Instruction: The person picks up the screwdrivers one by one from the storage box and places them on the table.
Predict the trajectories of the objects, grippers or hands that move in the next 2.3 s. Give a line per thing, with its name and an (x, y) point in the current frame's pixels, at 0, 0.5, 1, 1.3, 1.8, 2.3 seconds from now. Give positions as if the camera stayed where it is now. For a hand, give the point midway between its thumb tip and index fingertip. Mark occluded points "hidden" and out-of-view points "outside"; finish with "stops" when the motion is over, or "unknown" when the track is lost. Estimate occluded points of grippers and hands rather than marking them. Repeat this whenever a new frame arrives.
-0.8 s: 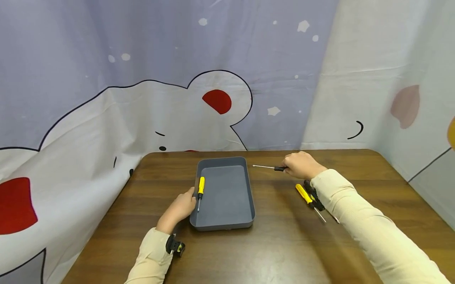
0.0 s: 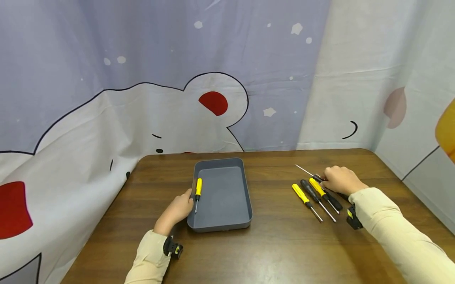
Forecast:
black-handled screwdriver: (317, 177) (330, 184) (335, 187) (334, 187) (337, 188) (339, 189)
right hand: (323, 184) (329, 193) (330, 195) (330, 194) (307, 172) (254, 171)

